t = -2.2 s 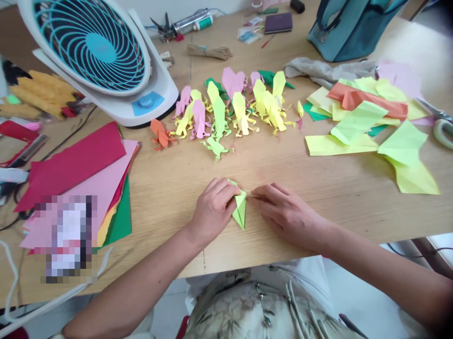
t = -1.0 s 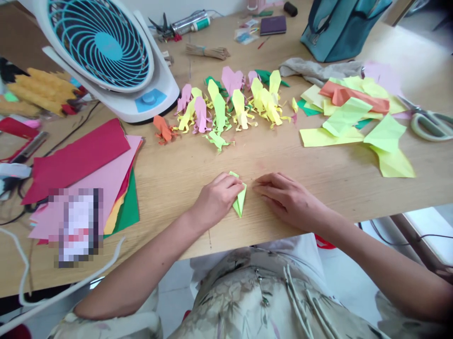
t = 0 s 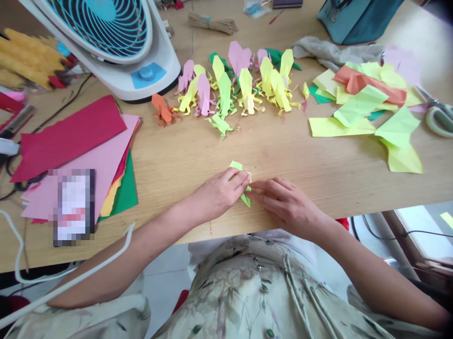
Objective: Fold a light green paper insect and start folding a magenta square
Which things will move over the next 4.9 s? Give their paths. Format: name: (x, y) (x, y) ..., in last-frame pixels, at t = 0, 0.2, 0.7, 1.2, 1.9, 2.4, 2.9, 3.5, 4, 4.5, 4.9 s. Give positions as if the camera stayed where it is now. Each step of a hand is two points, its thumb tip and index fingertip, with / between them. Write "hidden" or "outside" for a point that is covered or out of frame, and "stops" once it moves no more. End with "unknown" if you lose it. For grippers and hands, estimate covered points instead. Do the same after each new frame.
light green folded origami paper: (246, 190) (245, 191) (245, 193) (244, 193) (245, 187) (243, 187) (242, 188) (242, 187) (242, 187) (248, 183) (251, 175)
left hand: (241, 191)/(252, 181) (240, 191)/(255, 182) (238, 190)/(259, 183) (237, 192)/(256, 181) (251, 179)/(246, 171) (253, 174)/(246, 172) (252, 174)/(247, 175) (249, 165)/(247, 173) (245, 165)/(251, 168) (244, 170)/(249, 171) (251, 184)/(239, 179)
right hand: (263, 205)/(243, 197) (264, 205)/(245, 198) (265, 207)/(244, 199) (265, 211)/(247, 204) (265, 216)/(247, 206) (265, 207)/(248, 206) (263, 211)/(249, 203) (264, 200)/(247, 194) (260, 199)/(246, 191) (266, 197)/(251, 191) (266, 192)/(254, 189)

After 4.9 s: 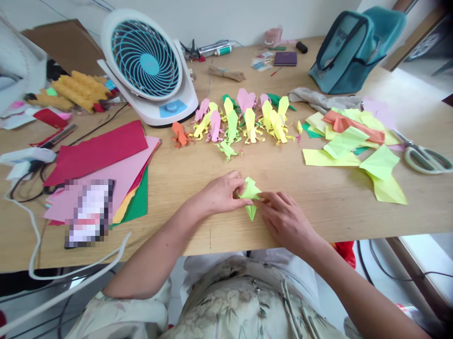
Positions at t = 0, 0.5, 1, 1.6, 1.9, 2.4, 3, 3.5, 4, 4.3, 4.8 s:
light green folded origami paper: (251, 195) (249, 194) (245, 194) (251, 190) (255, 183) (257, 185) (255, 184) (255, 186) (257, 184) (257, 183) (258, 187)
left hand: (251, 203)/(240, 197) (238, 189)/(247, 188) (243, 181)/(250, 181) (257, 210)/(262, 175) (254, 197)/(259, 174) (253, 190)/(256, 179) (253, 194)/(255, 181) (244, 193)/(252, 185) (242, 192)/(254, 185) (246, 190)/(254, 182) (243, 190)/(252, 187)
right hand: (264, 211)/(253, 208) (256, 199)/(258, 203) (254, 191)/(252, 192) (262, 185)/(255, 186) (269, 178)/(263, 180) (262, 180)/(263, 179) (259, 182)/(266, 185) (259, 183)/(263, 185) (261, 181)/(266, 182) stops

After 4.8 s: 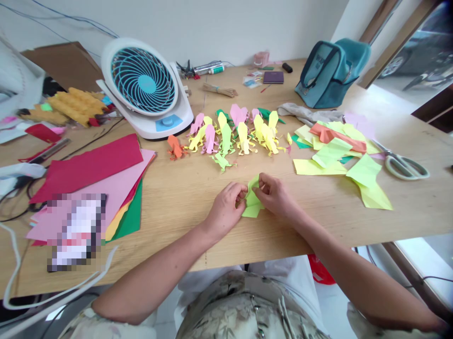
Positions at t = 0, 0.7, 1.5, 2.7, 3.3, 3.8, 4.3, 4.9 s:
light green folded origami paper: (253, 198) (256, 200) (258, 203) (261, 208) (260, 206) (261, 205) (265, 203) (271, 206)
left hand: (239, 201)/(248, 198) (241, 204)/(252, 196) (245, 206)/(256, 201) (243, 201)/(249, 205) (242, 203)/(242, 206) (245, 202)/(241, 205) (249, 198)/(253, 198) (261, 197)/(260, 197)
right hand: (254, 190)/(261, 192) (256, 186)/(258, 187) (257, 181)/(257, 181) (258, 223)/(260, 212) (261, 216)/(262, 216) (262, 216)/(263, 216) (265, 212)/(260, 197) (267, 210)/(265, 206)

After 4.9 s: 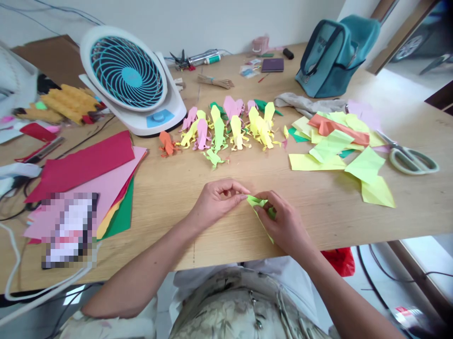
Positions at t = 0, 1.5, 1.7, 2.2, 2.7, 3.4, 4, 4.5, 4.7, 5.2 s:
light green folded origami paper: (260, 205) (262, 211) (260, 211) (258, 214) (262, 219) (264, 219) (264, 220) (265, 222) (265, 216) (268, 211)
left hand: (249, 196)/(249, 196) (265, 206)/(270, 194) (258, 204)/(269, 196) (251, 206)/(261, 203) (252, 206)/(255, 210) (254, 206)/(257, 210) (261, 213)/(263, 213) (258, 211)/(258, 217) (259, 213)/(259, 217) (256, 214)/(262, 219)
right hand: (257, 209)/(255, 204) (263, 202)/(262, 200) (263, 203)/(261, 201) (266, 206)/(259, 205) (269, 211)/(259, 208) (271, 215)/(258, 208) (269, 222)/(262, 216) (271, 228)/(262, 222) (271, 229)/(262, 228) (271, 236)/(264, 236)

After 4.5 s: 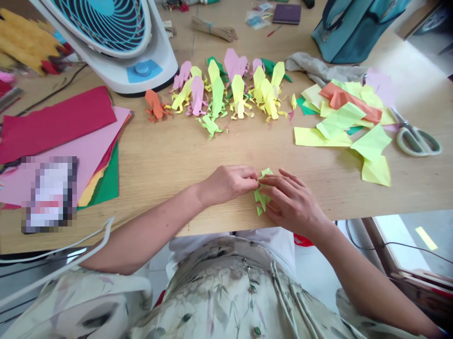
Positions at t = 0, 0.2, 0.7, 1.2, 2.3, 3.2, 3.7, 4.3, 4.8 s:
light green folded origami paper: (261, 195) (262, 189) (266, 184) (266, 185) (265, 187) (266, 187) (265, 189) (259, 188) (259, 195)
left hand: (255, 185)/(255, 191) (256, 186)/(256, 190) (254, 187)/(259, 193) (257, 191)/(258, 192) (246, 197)/(261, 199) (243, 199)/(262, 204) (245, 202)/(258, 204) (241, 221)/(255, 198) (273, 182)/(274, 156)
right hand: (267, 201)/(259, 195) (267, 203)/(259, 201) (267, 209)/(259, 208) (267, 213)/(258, 213) (271, 219)/(260, 213) (272, 219)/(257, 212) (265, 225)/(255, 216) (253, 231)/(251, 214) (253, 229)/(249, 212)

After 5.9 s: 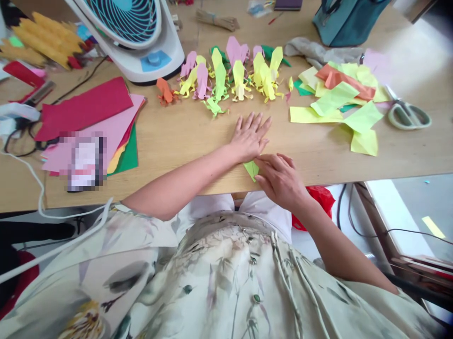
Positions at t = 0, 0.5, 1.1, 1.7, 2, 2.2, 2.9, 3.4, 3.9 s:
light green folded origami paper: (251, 169) (252, 163) (254, 160) (253, 165) (252, 162) (252, 163) (249, 167) (253, 127) (249, 138)
left hand: (266, 141)/(270, 119) (266, 140)/(270, 119) (265, 141)/(269, 121) (266, 140)/(269, 120) (266, 135)/(263, 114) (264, 136)/(265, 112) (241, 121)/(245, 115) (253, 121)/(252, 122) (248, 128)/(249, 118)
right hand: (255, 181)/(252, 165) (254, 184)/(252, 174) (249, 188)/(246, 171) (258, 193)/(255, 175) (250, 195)/(249, 174) (250, 196)/(249, 175) (257, 192)/(246, 184) (257, 158)/(243, 145) (261, 140)/(251, 132)

